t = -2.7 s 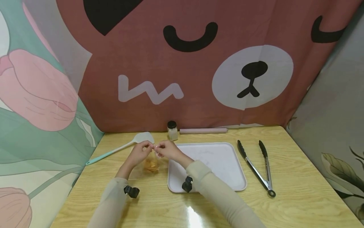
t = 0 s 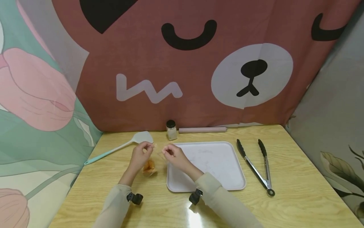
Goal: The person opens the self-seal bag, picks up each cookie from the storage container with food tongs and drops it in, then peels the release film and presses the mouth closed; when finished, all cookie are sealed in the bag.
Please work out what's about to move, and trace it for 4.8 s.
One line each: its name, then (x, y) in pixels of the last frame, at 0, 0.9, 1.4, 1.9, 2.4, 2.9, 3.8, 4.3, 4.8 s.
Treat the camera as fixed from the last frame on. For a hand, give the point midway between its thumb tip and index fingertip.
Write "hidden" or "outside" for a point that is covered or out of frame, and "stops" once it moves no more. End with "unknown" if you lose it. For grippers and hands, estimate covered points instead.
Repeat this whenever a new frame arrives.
thin clear release film strip: (159, 152) (164, 165) (171, 171) (210, 179) hidden hidden hidden hidden hidden
left hand: (154, 148) (146, 148) (144, 148) (142, 148) (142, 147) (143, 147) (144, 147) (147, 144) (152, 140)
right hand: (164, 153) (183, 171) (195, 180) (224, 173) (261, 161) (266, 159) (272, 150) (223, 152) (177, 162)

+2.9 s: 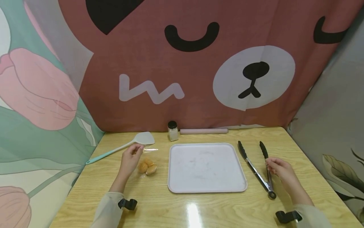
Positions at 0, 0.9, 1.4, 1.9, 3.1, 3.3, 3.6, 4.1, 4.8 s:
clear self-seal bag with cookies: (147, 163) (146, 165) (149, 164) (155, 160) (170, 157) (175, 154) (182, 150) (183, 155) (190, 159)
left hand: (144, 147) (145, 147) (149, 145) (154, 140) (156, 139) (158, 140) (161, 140) (161, 139) (166, 143)
right hand: (267, 161) (274, 151) (225, 153) (178, 163) (187, 147) (192, 142) (196, 137) stops

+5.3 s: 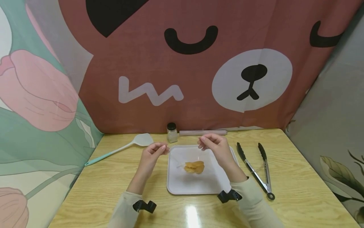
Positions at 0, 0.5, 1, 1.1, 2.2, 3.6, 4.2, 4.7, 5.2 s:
left hand: (168, 146) (166, 152) (170, 148) (170, 148) (170, 145) (174, 151) stops
right hand: (202, 139) (202, 147) (203, 146) (203, 146) (203, 142) (204, 148) (205, 147) stops

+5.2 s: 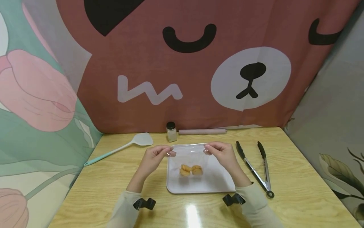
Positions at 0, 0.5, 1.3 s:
clear self-seal bag with cookies: (190, 162) (184, 166) (148, 182)
left hand: (173, 150) (163, 155) (127, 167)
right hand: (207, 147) (199, 151) (162, 164)

